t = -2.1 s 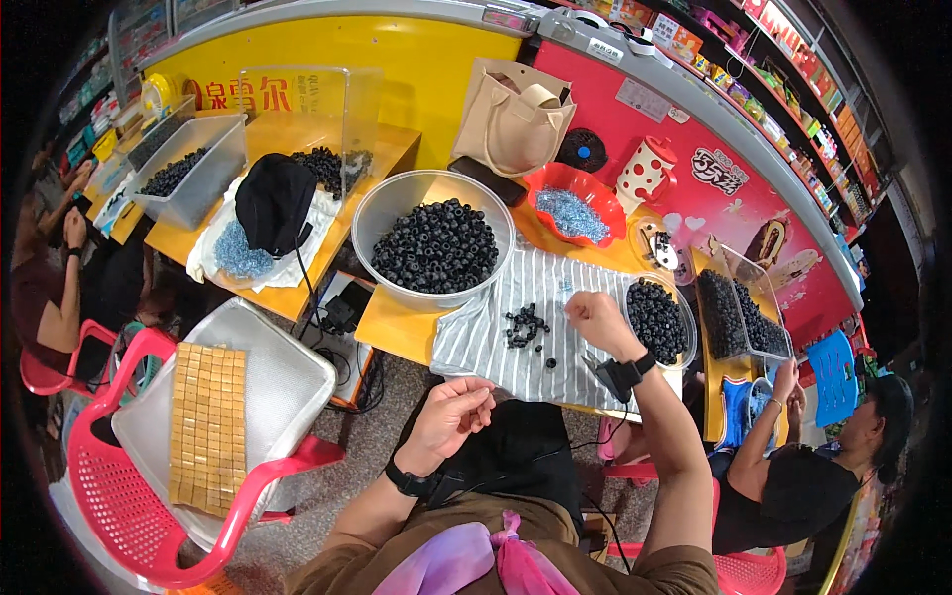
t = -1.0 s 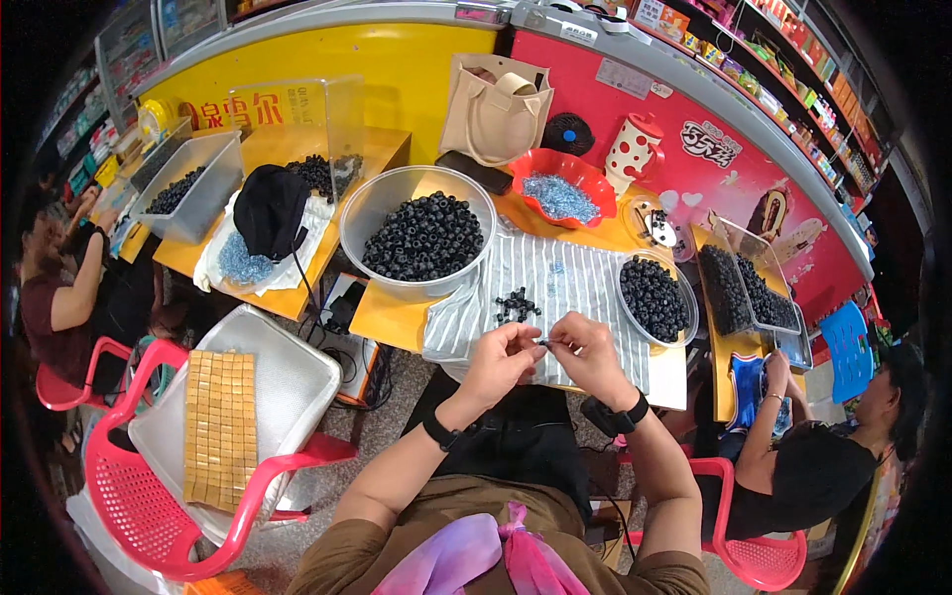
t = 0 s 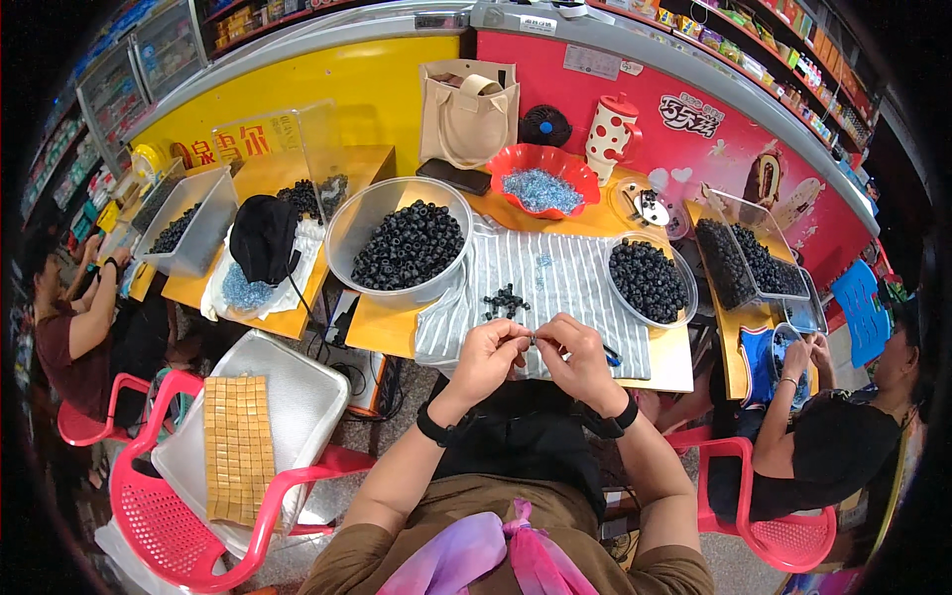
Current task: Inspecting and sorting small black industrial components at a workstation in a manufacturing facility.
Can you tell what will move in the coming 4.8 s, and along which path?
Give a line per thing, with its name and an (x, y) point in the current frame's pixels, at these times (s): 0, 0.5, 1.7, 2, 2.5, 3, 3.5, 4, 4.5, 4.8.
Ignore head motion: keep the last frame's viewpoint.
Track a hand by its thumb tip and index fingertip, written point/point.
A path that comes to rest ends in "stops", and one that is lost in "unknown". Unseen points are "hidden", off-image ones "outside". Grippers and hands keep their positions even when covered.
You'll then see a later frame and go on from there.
black round plastic cap: (506, 345) (506, 345) (506, 345) (506, 345) (506, 361) (506, 398) (482, 406) (435, 379) (458, 382) (493, 396)
small black plastic insert: (519, 326) (519, 326) (519, 326) (519, 326) (519, 326) (519, 326) (519, 326) (522, 324) (519, 370) (526, 390)
left hand: (524, 337)/(531, 339) (526, 328)/(531, 343) (522, 337)/(523, 332) (506, 327)/(507, 318) (502, 364)/(507, 349) (503, 399)/(512, 385) (497, 398)/(507, 403) (461, 374)/(474, 376) (479, 375)/(496, 378) (496, 381)/(513, 384)
right hand: (545, 340)/(540, 338) (547, 341)/(542, 337) (565, 351)/(567, 353) (557, 354)/(557, 355) (551, 372)/(554, 373) (520, 406)/(521, 405) (508, 412)/(512, 405) (532, 324)/(532, 319) (527, 373)/(524, 368) (536, 393)/(529, 386)

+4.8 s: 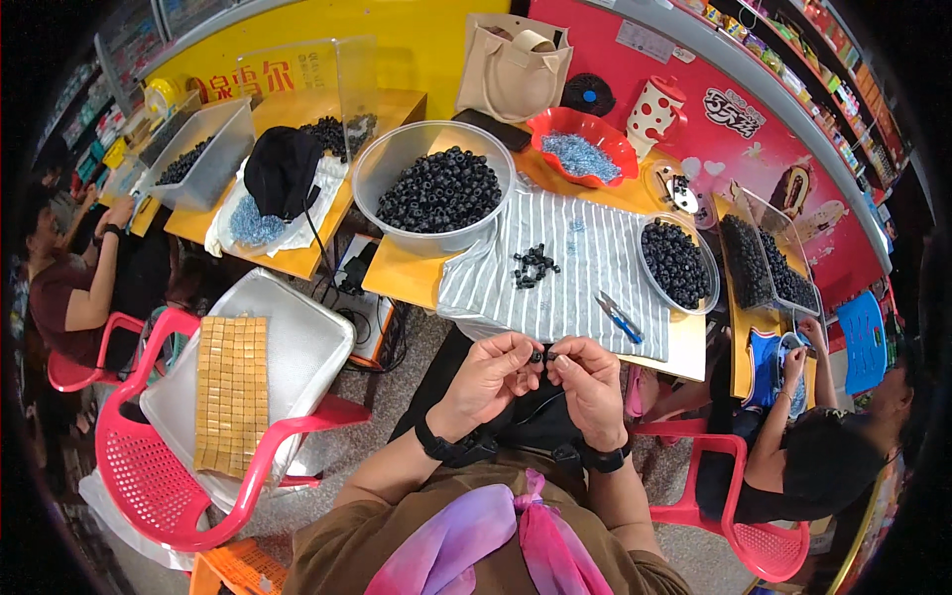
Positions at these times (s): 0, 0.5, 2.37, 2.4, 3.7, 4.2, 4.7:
black round plastic cap: (537, 357) (530, 350) (533, 361) (534, 359) (544, 397) (548, 391) (552, 385)
left hand: (522, 343)/(538, 348) (519, 340)/(532, 344) (524, 349)/(535, 351) (523, 349)/(535, 350) (538, 389)/(543, 387) (548, 406)/(544, 409) (545, 377)/(547, 377)
right hand: (561, 360)/(555, 351) (563, 345)/(565, 342) (535, 371)/(545, 369) (535, 372)/(545, 371) (539, 410)/(542, 372) (545, 416)/(544, 393) (550, 398)/(556, 375)

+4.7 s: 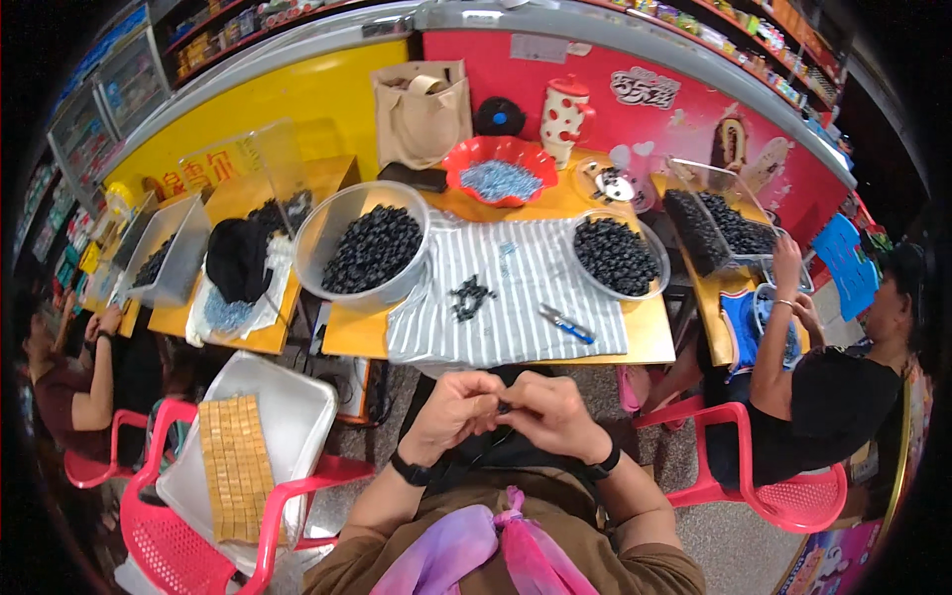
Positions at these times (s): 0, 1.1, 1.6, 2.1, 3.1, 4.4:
black round plastic cap: hidden hidden hidden (488, 311) (473, 358) (465, 355)
left hand: (497, 399)/(502, 397) (472, 363)/(480, 368) (455, 360)/(464, 362) (463, 348)/(472, 343) (459, 357)/(475, 346) (454, 355)/(466, 344)
right hand: (505, 417)/(502, 394) (647, 266)/(649, 248) (500, 298)/(495, 286) (499, 317)/(496, 306) (502, 351)/(499, 344) (516, 293)/(512, 284)

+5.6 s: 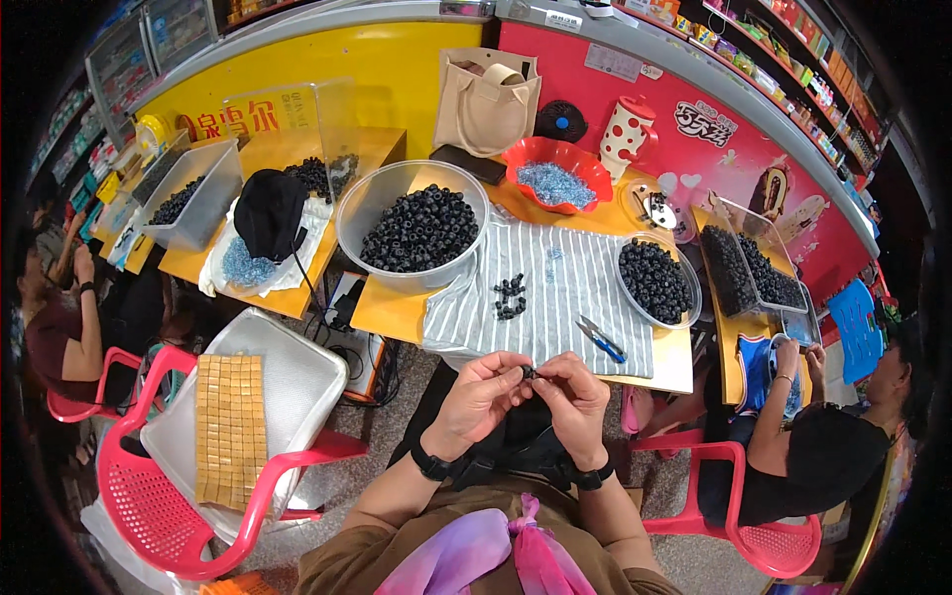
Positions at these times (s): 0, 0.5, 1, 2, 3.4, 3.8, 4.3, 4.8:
black round plastic cap: (527, 372) (527, 377) (531, 383) (529, 401) (543, 408) hidden hidden hidden
left hand: (515, 370)/(527, 359) (516, 374)/(529, 364) (522, 384)/(530, 371) (521, 398)/(526, 392) (537, 411)/(546, 393) (538, 423)/(543, 409) (524, 392)/(524, 386) (491, 378)/(492, 379)
right hand: (537, 382)/(539, 374) (535, 389)/(539, 380) (531, 398)/(540, 390) (534, 406)/(530, 396) (549, 409)/(541, 392) (547, 417)/(535, 409) (665, 303)/(663, 286) (535, 289)/(515, 279)

